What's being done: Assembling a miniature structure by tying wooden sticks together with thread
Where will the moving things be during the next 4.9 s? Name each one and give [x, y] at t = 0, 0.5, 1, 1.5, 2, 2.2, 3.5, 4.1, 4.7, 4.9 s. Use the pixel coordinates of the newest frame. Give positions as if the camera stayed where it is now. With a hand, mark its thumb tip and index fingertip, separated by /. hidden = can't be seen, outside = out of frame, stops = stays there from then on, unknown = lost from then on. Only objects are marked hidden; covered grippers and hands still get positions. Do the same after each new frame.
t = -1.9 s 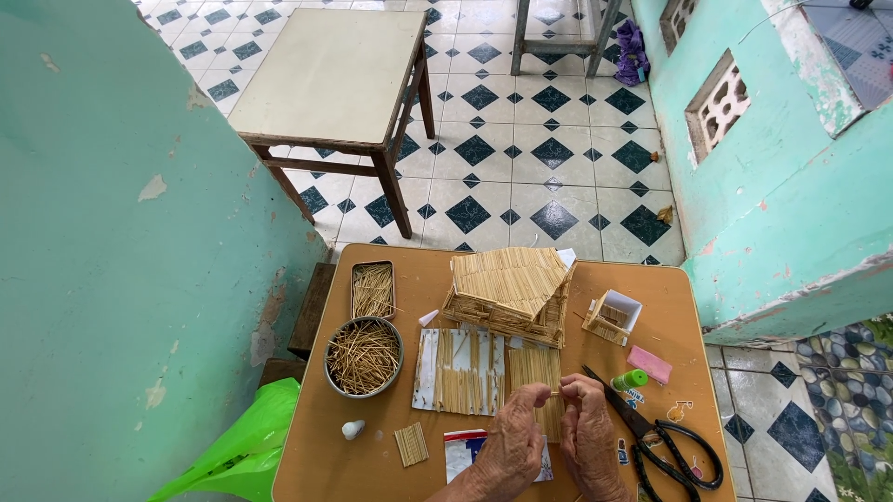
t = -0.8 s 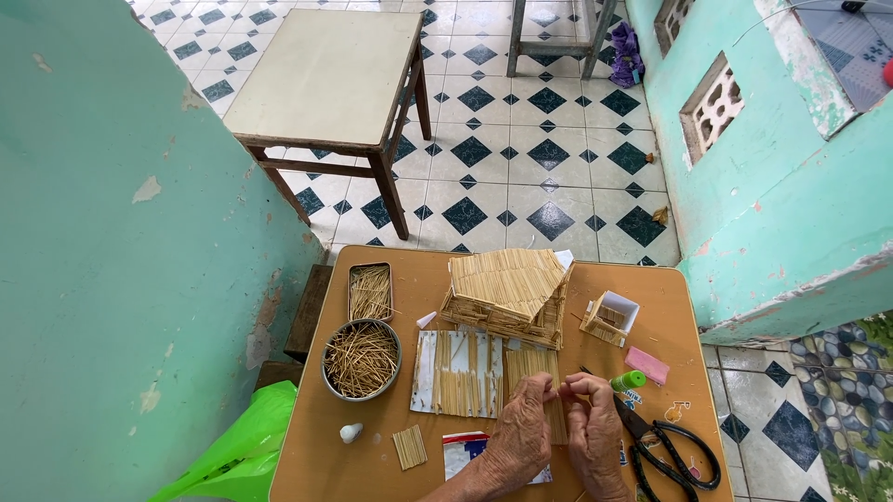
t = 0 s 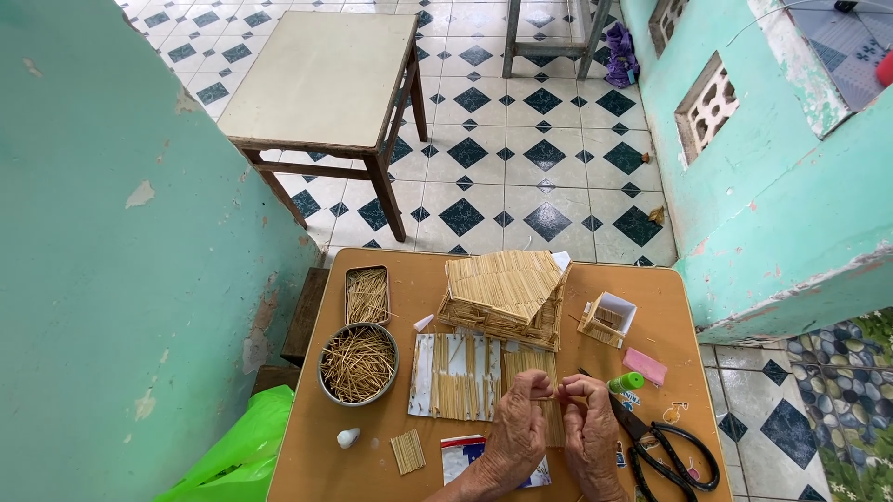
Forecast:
folded wooden stick roof panel: [530, 365] [530, 365] [530, 365] [530, 365] [530, 365] [530, 365] [530, 365] [537, 402] stops
thin wooden stick: [554, 395] [550, 398] [535, 398] [535, 398] [535, 398] [535, 398] [535, 398] [540, 399] stops
red, white and blue printed wrapper: [465, 456] [465, 456] [465, 456] [465, 456] [493, 460] stops
left hand: [530, 414]/[544, 375] [530, 403]/[541, 376] [513, 458]/[526, 418] [516, 476]/[531, 432] [515, 468]/[526, 440] [511, 470]/[530, 452] [510, 451]/[521, 432] stops
right hand: [575, 408]/[567, 390] [579, 409]/[569, 393] [571, 438]/[571, 412] [559, 442]/[557, 415] [568, 432]/[568, 416] [570, 431]/[568, 416] [582, 428]/[573, 412] [576, 436]/[583, 413] [561, 437]/[586, 399] [561, 436]/[588, 397]

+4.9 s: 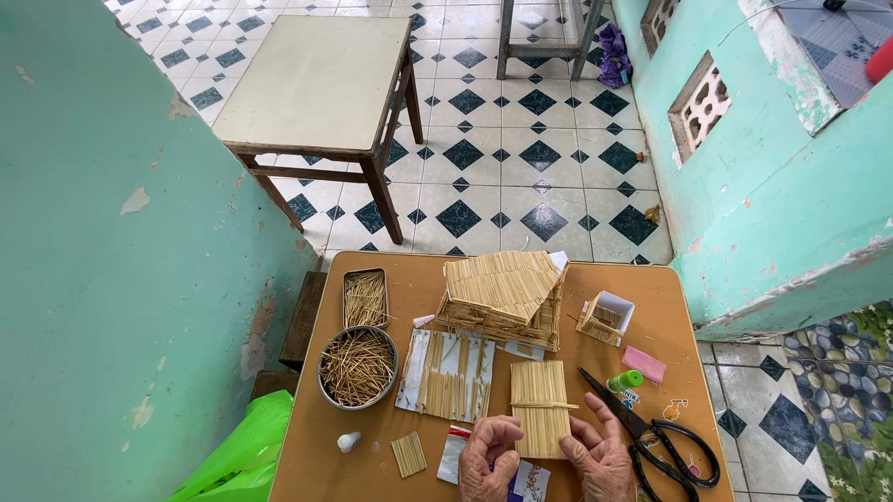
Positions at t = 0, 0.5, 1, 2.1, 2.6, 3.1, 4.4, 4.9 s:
folded wooden stick roof panel: [540, 409] [541, 415] [543, 420] [543, 427] [537, 422] [527, 421] [517, 429] [510, 423]
left hand: [513, 459]/[520, 436] [500, 460]/[501, 429] [519, 458]/[507, 423] [536, 420]/[537, 403] [533, 438]/[543, 424] [533, 449]/[540, 434] [519, 412]/[524, 432] [510, 407]/[525, 422]
right hand: [562, 437]/[588, 397] [558, 441]/[580, 401] [563, 441]/[581, 400] [597, 469]/[611, 432] [555, 420]/[546, 392] [535, 409]/[525, 387] [529, 414]/[521, 400] [529, 414]/[519, 388]

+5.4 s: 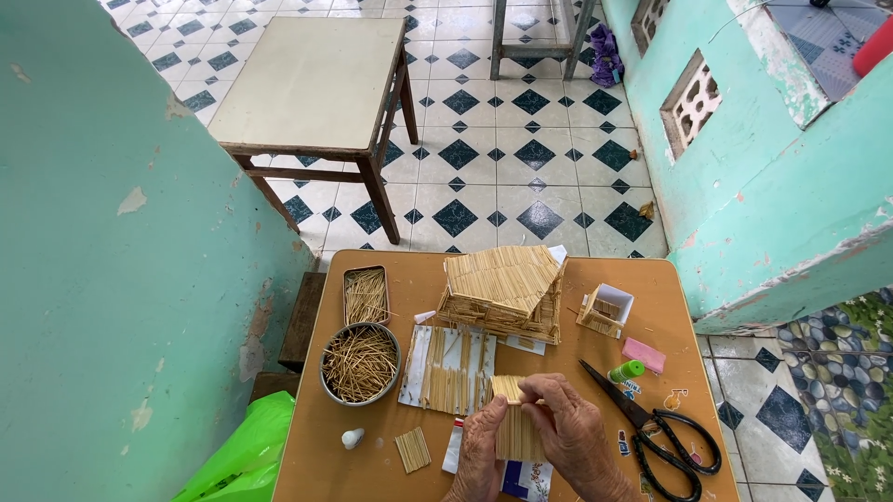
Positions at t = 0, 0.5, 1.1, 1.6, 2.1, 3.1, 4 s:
folded wooden stick roof panel: [516, 416] [517, 416] [517, 419] [504, 416] [501, 414] [493, 420] [495, 423]
left hand: [506, 395]/[526, 401] [504, 398]/[510, 405] [498, 417]/[489, 404] [461, 428]/[509, 394] [496, 412]/[537, 428] [499, 420]/[517, 420] unknown
right hand: [527, 402]/[525, 384] [545, 390]/[528, 382] [541, 371]/[530, 362] [527, 376]/[512, 357] [526, 371]/[500, 372] [534, 411]/[534, 410] [541, 418]/[534, 416]

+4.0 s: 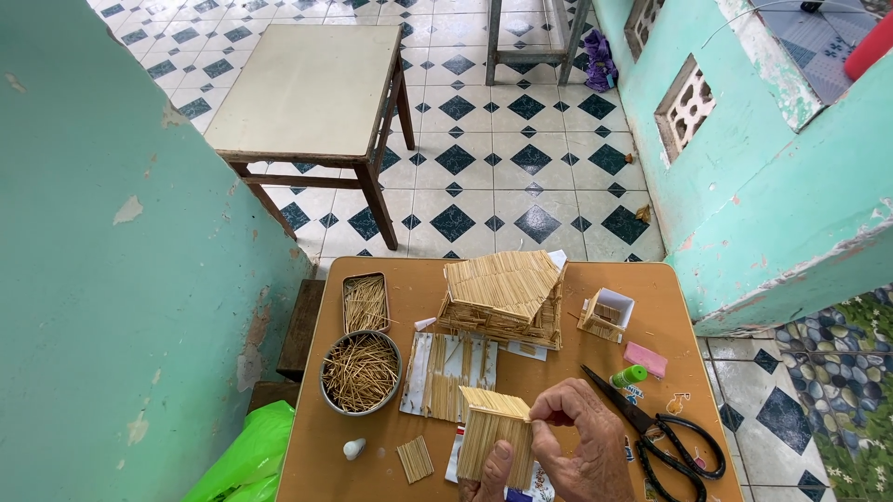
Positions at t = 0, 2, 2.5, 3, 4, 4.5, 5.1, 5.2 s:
folded wooden stick roof panel: [495, 431] [501, 435] [505, 436] [503, 433] [510, 412] [501, 350] [494, 297] [493, 295]
thin wooden stick: [502, 414] [506, 419] [514, 421] [510, 418] [517, 395] [510, 327] [504, 279] [504, 278]
right hand: [541, 425]/[535, 424] [548, 427]/[539, 424] [548, 431]/[538, 419] [552, 430]/[542, 421] [552, 399]/[545, 399] [543, 337]/[534, 333] [531, 287]/[530, 283] [529, 285]/[531, 280]

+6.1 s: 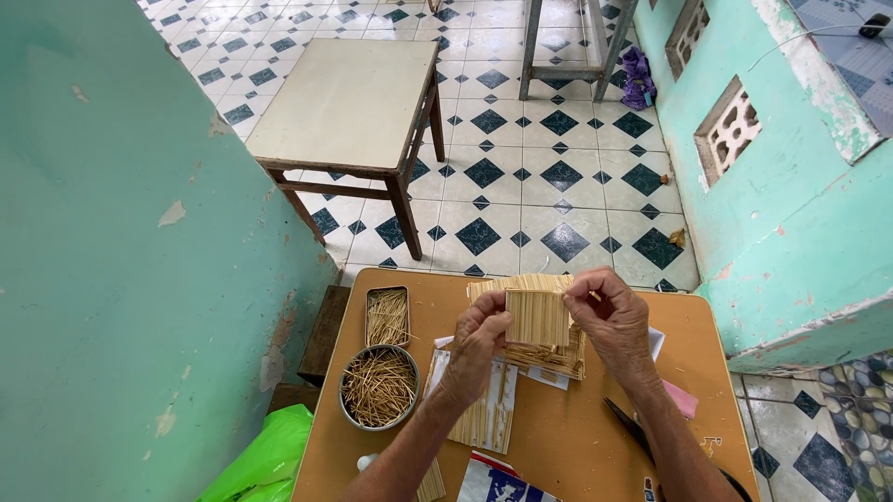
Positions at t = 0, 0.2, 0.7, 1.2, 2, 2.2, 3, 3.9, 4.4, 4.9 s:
thin wooden stick: [540, 291] [539, 283] [529, 292] [530, 296] [563, 325] [548, 347] [543, 369] [539, 388] [541, 388] [548, 389]
left hand: [506, 315]/[516, 300] [505, 303]/[516, 294] [497, 303]/[503, 301] [491, 310]/[498, 305] [512, 329]/[514, 308] [529, 352]/[537, 338] [534, 368]/[538, 363] [532, 385]/[539, 391] [524, 372]/[542, 392] [541, 392]/[543, 395]
right hand: [568, 297]/[572, 293] [566, 288]/[570, 285] [553, 302]/[555, 298] [552, 304]/[556, 298] [565, 334]/[570, 319] [554, 359]/[561, 344] [549, 376]/[551, 368] [542, 398]/[543, 388] [546, 398]/[549, 380] [550, 403]/[561, 386]

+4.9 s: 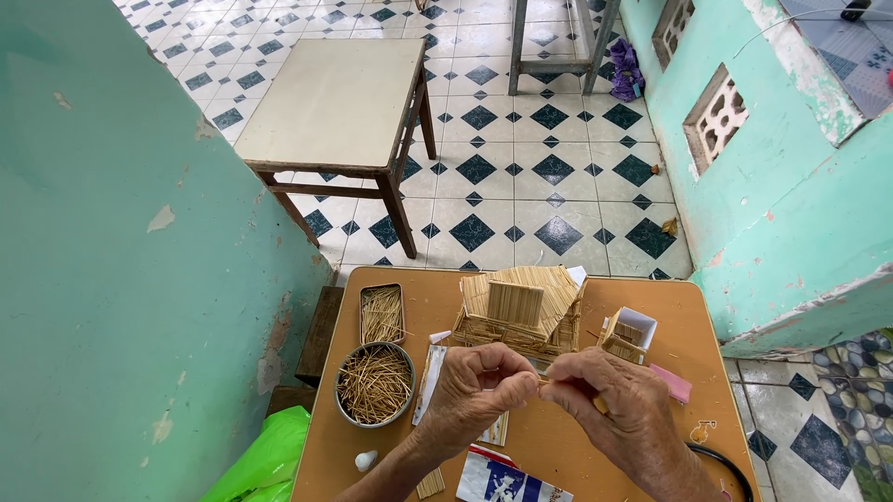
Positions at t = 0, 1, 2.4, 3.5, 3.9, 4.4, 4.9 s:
thin wooden stick: [541, 378] [537, 370] [546, 307] [538, 288] stops
left hand: [534, 380]/[536, 384] [516, 358]/[533, 371] [504, 295]/[511, 291] [526, 274]/[535, 282] [534, 283]/[537, 283] stops
right hand: [543, 391]/[554, 374] [554, 370]/[554, 375] [556, 309]/[556, 310] [548, 289]/[548, 283] stops

